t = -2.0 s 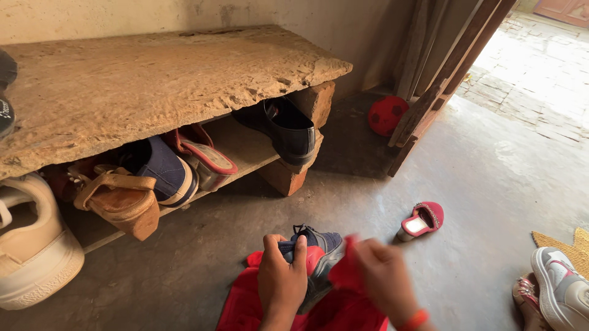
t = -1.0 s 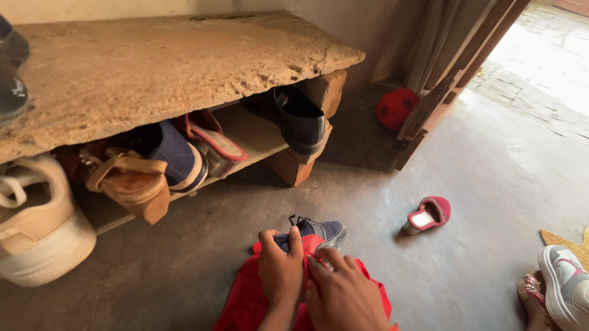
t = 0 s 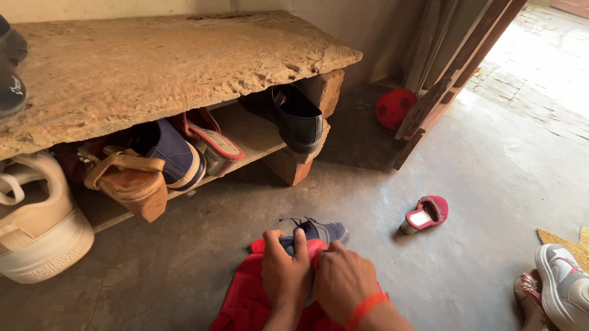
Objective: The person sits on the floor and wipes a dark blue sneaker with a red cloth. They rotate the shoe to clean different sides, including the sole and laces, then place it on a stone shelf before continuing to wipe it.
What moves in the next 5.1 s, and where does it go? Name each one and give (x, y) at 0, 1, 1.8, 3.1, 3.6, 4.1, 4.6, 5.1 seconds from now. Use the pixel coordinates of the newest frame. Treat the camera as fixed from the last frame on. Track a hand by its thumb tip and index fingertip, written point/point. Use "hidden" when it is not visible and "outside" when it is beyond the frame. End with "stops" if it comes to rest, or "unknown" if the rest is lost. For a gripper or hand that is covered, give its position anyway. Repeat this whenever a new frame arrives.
dark blue and red sneaker: (315, 246) (315, 248) (319, 251) (314, 255) (320, 258) (314, 268) (306, 275) (305, 271)
red cloth: (250, 299) (335, 311) (319, 316) (320, 314) (317, 318) (335, 299) (342, 303) (342, 300)
left hand: (299, 232)/(282, 237) (301, 232)/(285, 238) (302, 233)/(286, 239) (305, 235)/(287, 240) (316, 239)/(302, 239) (307, 263)/(298, 261) (321, 310)/(288, 286) (319, 313)/(290, 284)
right hand: (324, 272)/(326, 275) (331, 255)/(333, 264) (331, 274)/(336, 285) (330, 257)/(322, 238) (335, 256)/(332, 239) (362, 259)/(356, 262) (373, 255)/(354, 270) (377, 262)/(362, 265)

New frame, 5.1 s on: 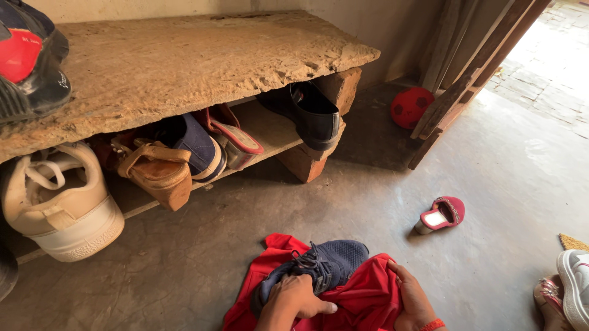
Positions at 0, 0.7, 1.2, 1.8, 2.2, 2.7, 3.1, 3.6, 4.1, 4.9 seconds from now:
dark blue and red sneaker: (318, 268) (320, 268) (322, 278) (317, 280) (317, 279) stops
red cloth: (354, 299) (267, 274) (264, 285) (261, 288) (352, 310) (346, 276) (264, 289) (342, 303) (260, 296) (259, 295)
left hand: (331, 310)/(303, 281) (324, 268)/(320, 259) (324, 268)/(308, 267) (318, 261)/(308, 261) (318, 260)/(309, 259) (315, 262)/(305, 260) (315, 257)/(302, 257) (315, 260)/(301, 261) stops
right hand: (390, 262)/(374, 265) (341, 270)/(345, 252) (342, 258)/(349, 246) (337, 288)/(342, 271) (342, 254)/(346, 257) (341, 295)/(340, 294) (348, 288)/(342, 268) (352, 306)/(344, 305) (347, 278)/(345, 264) (344, 295)/(342, 288)

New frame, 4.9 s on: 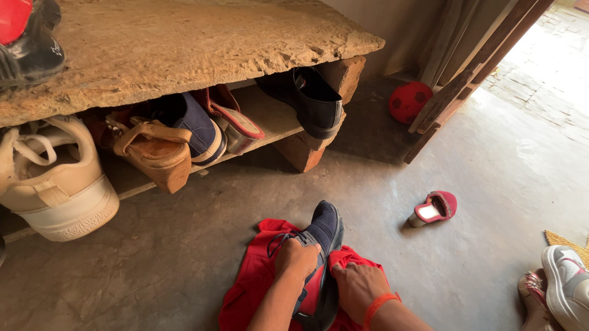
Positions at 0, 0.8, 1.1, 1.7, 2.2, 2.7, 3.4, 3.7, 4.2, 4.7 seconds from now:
red cloth: (258, 280) (255, 281) (258, 283) (261, 283) (262, 284) (258, 286) (257, 285) (256, 286) (255, 282) (345, 301)
right hand: (343, 282)/(340, 275) (346, 284)/(340, 267) (346, 277)/(344, 255) (351, 253)/(348, 244) (367, 290)/(376, 290) (336, 265)/(331, 252) (335, 250)/(329, 240) (335, 234)/(330, 228) (331, 252)/(326, 237) (344, 236)/(337, 226)

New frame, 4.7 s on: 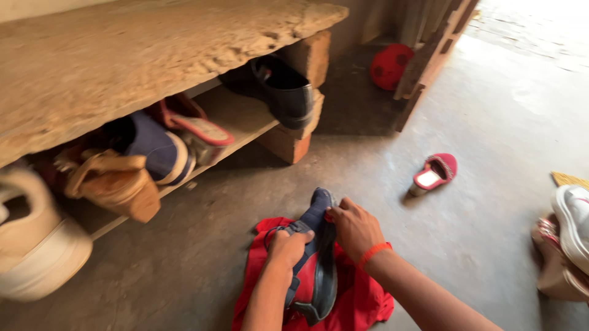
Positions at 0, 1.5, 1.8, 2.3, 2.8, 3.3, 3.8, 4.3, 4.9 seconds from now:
dark blue and red sneaker: (315, 256) (318, 253) (315, 252) (308, 251) (305, 250) (302, 249) (332, 241) stops
red cloth: (348, 285) (349, 304) (346, 301) (345, 300) (344, 290) (347, 280) (363, 264) (358, 268) (357, 267)
left hand: (310, 233)/(307, 236) (314, 230)/(301, 239) (311, 228)/(294, 241) (301, 229)/(287, 236) (299, 231)/(279, 236) (295, 234)/(280, 244) (335, 228)/(312, 235) (329, 230)/(317, 232) (329, 231)/(308, 233)
right hand: (337, 221)/(328, 212) (330, 225)/(326, 222) (329, 225)/(324, 219) (320, 224)/(317, 220) (325, 223)/(313, 220) (321, 220)/(314, 217) (349, 198)/(345, 194) (348, 213)/(340, 210) (346, 195)/(342, 193)

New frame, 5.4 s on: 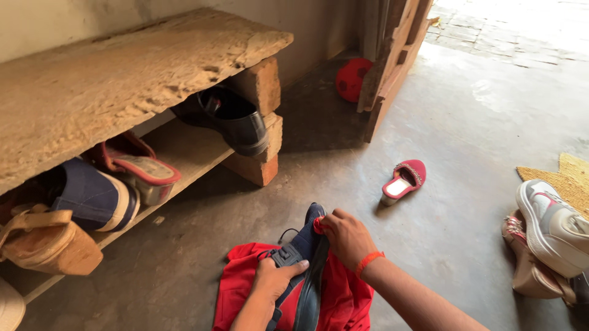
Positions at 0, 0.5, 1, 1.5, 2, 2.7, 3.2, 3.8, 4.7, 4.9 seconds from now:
dark blue and red sneaker: (304, 272) (324, 289) (311, 288) (319, 291) (321, 282) (313, 281) (303, 280) (305, 282) (324, 290) (326, 295)
red cloth: (333, 294) (359, 316) (357, 319) (355, 317) (349, 324) (351, 327) (364, 326) (371, 321) (375, 324) outside
left hand: (305, 263)/(297, 261) (323, 284)/(317, 287) (299, 285)/(300, 287) (308, 275)/(309, 290) (317, 268)/(308, 289) (306, 268)/(308, 280) (292, 274)/(292, 289) (287, 276)/(285, 288) (314, 294)/(306, 295) (322, 292)/(306, 304)
right hand: (325, 227)/(323, 224) (359, 266)/(345, 247) (365, 293)/(347, 268) (364, 280)/(350, 260) (369, 267)/(359, 250) (362, 269)/(353, 249) (358, 271)/(348, 250) (364, 265)/(356, 251) (372, 257)/(367, 250) (367, 263)/(363, 258)

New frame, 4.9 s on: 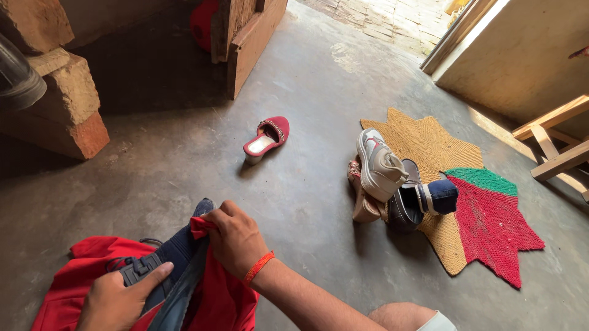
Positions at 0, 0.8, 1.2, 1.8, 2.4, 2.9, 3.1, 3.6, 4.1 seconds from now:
dark blue and red sneaker: (175, 271) (170, 285) stops
red cloth: (218, 294) (206, 313) (201, 307) (201, 316) (205, 308) (203, 318) (208, 311) (202, 319) (210, 305)
left hand: (167, 268)/(149, 287) (175, 263)/(142, 288) stops
right hand: (210, 225)/(206, 221) (208, 224)/(203, 218) (206, 240)/(193, 236) (199, 252)/(186, 244) (197, 240)/(200, 219) (191, 263)/(172, 250) (211, 240)/(191, 230) (187, 256)/(169, 249) (220, 227)/(203, 219)

